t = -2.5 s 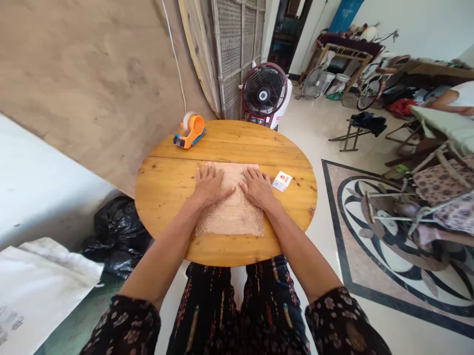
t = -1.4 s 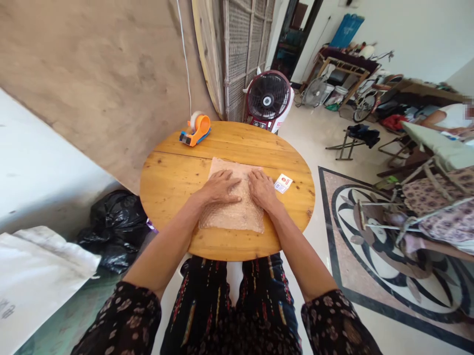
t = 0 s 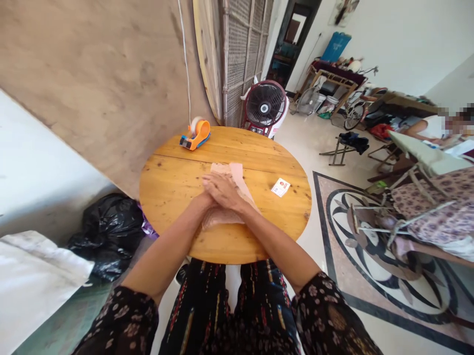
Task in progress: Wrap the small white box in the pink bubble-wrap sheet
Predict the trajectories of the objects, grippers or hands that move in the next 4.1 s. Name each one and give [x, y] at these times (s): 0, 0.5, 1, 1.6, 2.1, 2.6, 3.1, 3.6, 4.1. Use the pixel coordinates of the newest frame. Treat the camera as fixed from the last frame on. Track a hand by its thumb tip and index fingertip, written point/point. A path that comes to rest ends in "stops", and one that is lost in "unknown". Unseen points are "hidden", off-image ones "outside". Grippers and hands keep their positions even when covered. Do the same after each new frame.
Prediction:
pink bubble-wrap sheet: [233, 192] [233, 194] [233, 198] [234, 198] [233, 197] [234, 199] [233, 201] stops

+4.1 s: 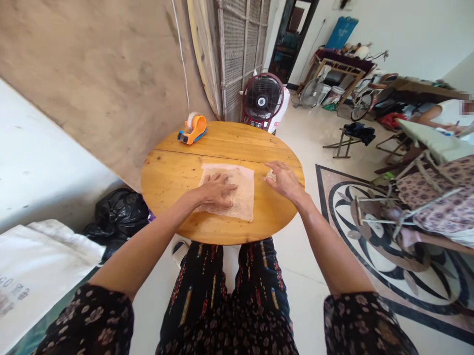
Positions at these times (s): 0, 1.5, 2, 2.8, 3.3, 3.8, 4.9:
pink bubble-wrap sheet: [228, 191] [219, 186] [224, 191] stops
small white box: [271, 177] [230, 181] [228, 185] stops
left hand: [231, 205]/[237, 189] [211, 188]/[221, 183] [215, 195]/[224, 180] [220, 192]/[224, 182] [220, 192]/[224, 181] unknown
right hand: [266, 179]/[265, 165] [226, 183]/[222, 172] [224, 195]/[220, 175] [226, 195]/[226, 175] [227, 194]/[226, 176] [228, 191]/[227, 175] [231, 202]/[234, 189]

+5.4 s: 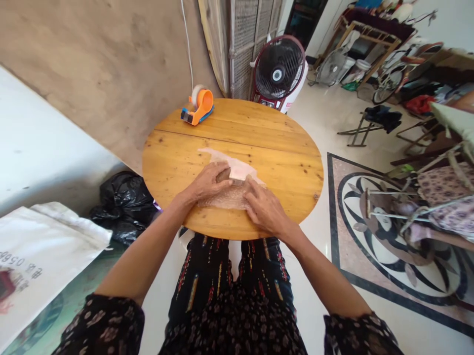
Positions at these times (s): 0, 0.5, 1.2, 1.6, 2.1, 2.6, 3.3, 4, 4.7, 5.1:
pink bubble-wrap sheet: [233, 181] [237, 171] [237, 171] [237, 171] [233, 177] [234, 182] [230, 179] [235, 162] [242, 173] [241, 173]
right hand: [249, 206]/[244, 201] [248, 185]/[246, 189] [250, 172]/[244, 170] [246, 167]/[240, 167] [243, 179]/[240, 175] [245, 175]/[238, 163] [243, 216]/[240, 196] [246, 163]/[246, 165] [250, 174]/[251, 176] [254, 176]/[247, 172]

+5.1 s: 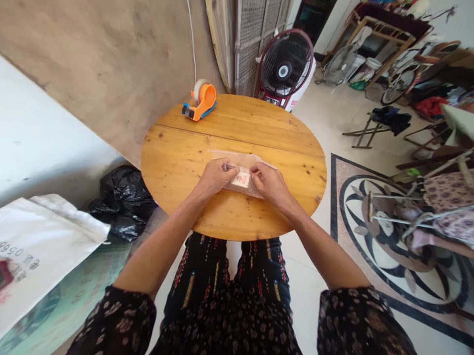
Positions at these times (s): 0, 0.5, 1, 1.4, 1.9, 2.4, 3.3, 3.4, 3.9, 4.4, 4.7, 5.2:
pink bubble-wrap sheet: [242, 173] [239, 171] [231, 171] [231, 173] [230, 173] [234, 172] [242, 165] [243, 165] [244, 167] [248, 172] stops
left hand: [237, 171]/[233, 174] [234, 171]/[230, 175] [221, 174]/[211, 177] [224, 178]/[215, 175] [220, 174]/[208, 162] [228, 172]/[226, 171] [235, 181]/[242, 183] [236, 182]/[242, 184] [239, 180]/[239, 186] [239, 180]/[236, 186] [239, 180]/[238, 183] [242, 183]/[248, 186]
right hand: [255, 176]/[249, 172] [244, 179]/[242, 180] [245, 182]/[241, 183] [245, 182]/[242, 183] [241, 185]/[242, 182] [240, 184]/[242, 183] [240, 184]/[241, 171] [240, 184]/[242, 170] [249, 191]/[246, 174] [261, 187]/[265, 182] [271, 185]/[269, 178] [266, 185]/[263, 181]

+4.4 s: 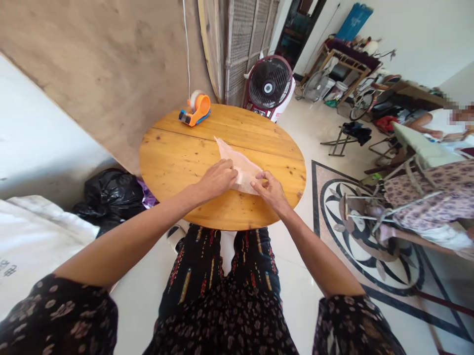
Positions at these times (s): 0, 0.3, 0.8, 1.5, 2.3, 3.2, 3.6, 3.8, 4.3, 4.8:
left hand: [233, 177]/[230, 182] [234, 177]/[232, 180] [236, 180]/[241, 182] [237, 181]/[241, 184] [237, 177]/[238, 179] [233, 179]/[238, 172] [235, 180]/[237, 172] [235, 181]/[236, 172] [235, 182]/[236, 177] [234, 181]/[234, 179]
right hand: [253, 182]/[256, 179] [260, 180]/[259, 176] [257, 181]/[254, 179] [254, 177]/[257, 179] [245, 169]/[250, 169] [247, 167]/[237, 160] [253, 184]/[243, 181] [246, 185]/[238, 179] [240, 186]/[235, 185] [239, 185]/[238, 187]

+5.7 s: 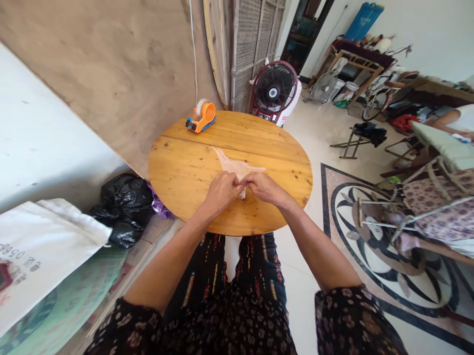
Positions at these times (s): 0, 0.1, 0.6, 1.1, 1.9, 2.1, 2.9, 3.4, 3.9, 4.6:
pink bubble-wrap sheet: [238, 173] [237, 173] [235, 172] [246, 171] [249, 171] [249, 171] [247, 171] [247, 172] [245, 176] [245, 180]
right hand: [251, 185]/[239, 190] [251, 184]/[239, 187] [238, 162]/[237, 160] [247, 162]/[250, 162] [245, 160]/[250, 160] [245, 158]/[249, 159] [275, 166]/[272, 157] [269, 166]/[258, 169] [254, 167]/[252, 172] [245, 169]/[244, 167]

